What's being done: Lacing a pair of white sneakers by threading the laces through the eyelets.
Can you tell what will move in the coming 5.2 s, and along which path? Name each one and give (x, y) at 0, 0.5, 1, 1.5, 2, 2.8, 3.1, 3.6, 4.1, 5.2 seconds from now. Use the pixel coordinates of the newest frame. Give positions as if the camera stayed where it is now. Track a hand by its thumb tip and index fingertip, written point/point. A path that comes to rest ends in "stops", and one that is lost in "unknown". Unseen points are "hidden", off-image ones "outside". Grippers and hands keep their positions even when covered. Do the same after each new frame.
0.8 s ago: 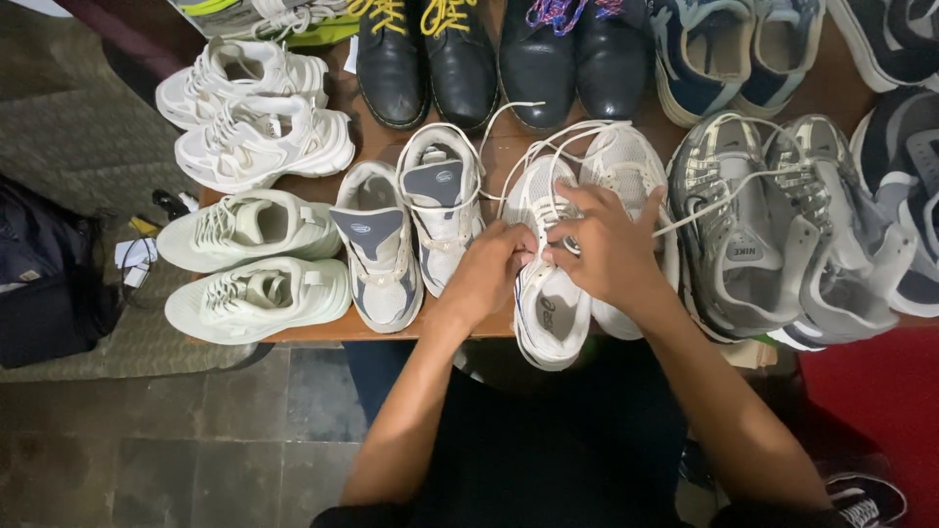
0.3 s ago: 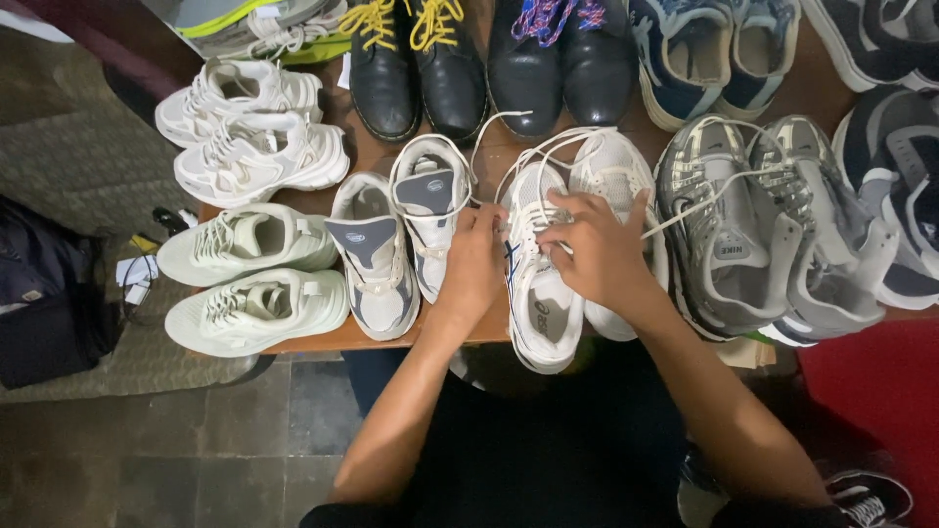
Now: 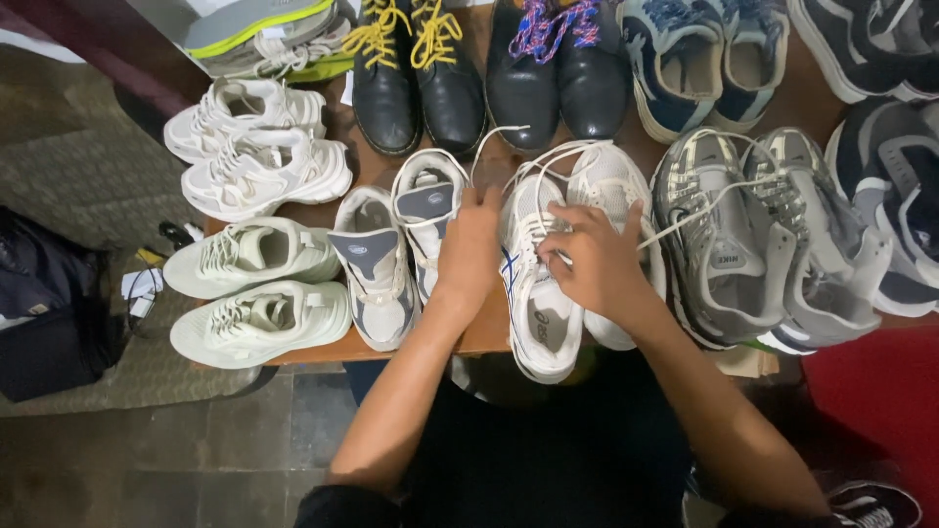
white shoelace: (537, 229) (536, 232) (535, 228) (542, 226) (542, 226) (540, 225) (551, 188) (599, 166) (535, 229) (538, 236)
white shoelace: (477, 155) (506, 129) (503, 165) (482, 215) (279, 211) (371, 177) stops
left hand: (483, 234)/(499, 198) (503, 137)/(502, 112) (522, 142)/(514, 144) (355, 251)/(359, 230) (31, 115)/(69, 92) (523, 229)/(534, 212) (514, 211)/(503, 223) (487, 265)/(505, 274) (523, 241)/(526, 239) (534, 258)/(520, 255)
right hand: (548, 256)/(544, 256) (552, 254)/(548, 259) (553, 252)/(549, 260) (540, 237)/(573, 175) (556, 225)/(559, 219) (547, 234)/(548, 235) (590, 189)/(574, 197) (722, 73)/(697, 105) (582, 220)/(578, 210) (569, 249)/(571, 250)

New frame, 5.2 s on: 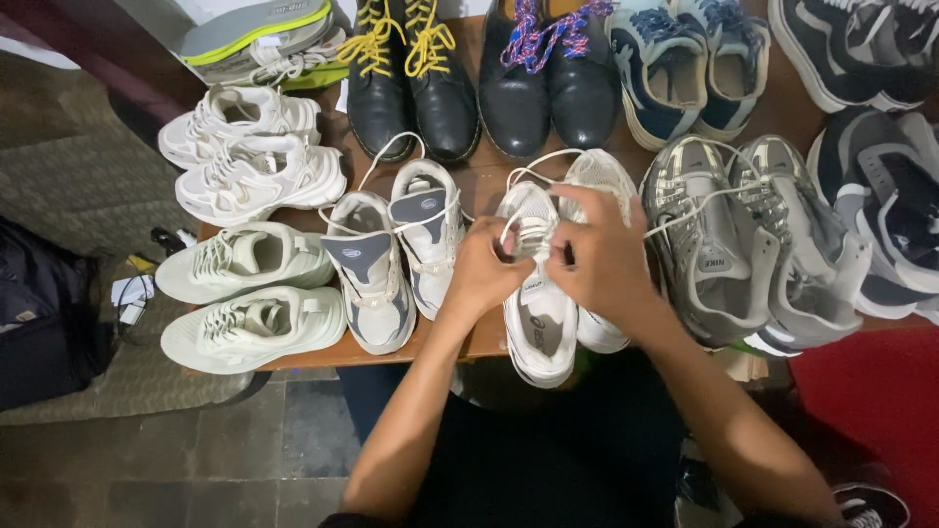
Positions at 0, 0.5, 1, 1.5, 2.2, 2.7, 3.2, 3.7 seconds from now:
white shoelace: (528, 238) (691, 199) (710, 205) (708, 234) (721, 239) (709, 230) (710, 234) (561, 263)
left hand: (525, 260)/(512, 257) (520, 258)/(509, 258) (524, 258)/(520, 247) (528, 279)/(513, 249) (519, 277)/(507, 271) (518, 278)/(506, 274) (520, 276)/(512, 261) (542, 267)/(552, 255)
right hand: (559, 251)/(562, 252) (926, 154)/(917, 143) unknown

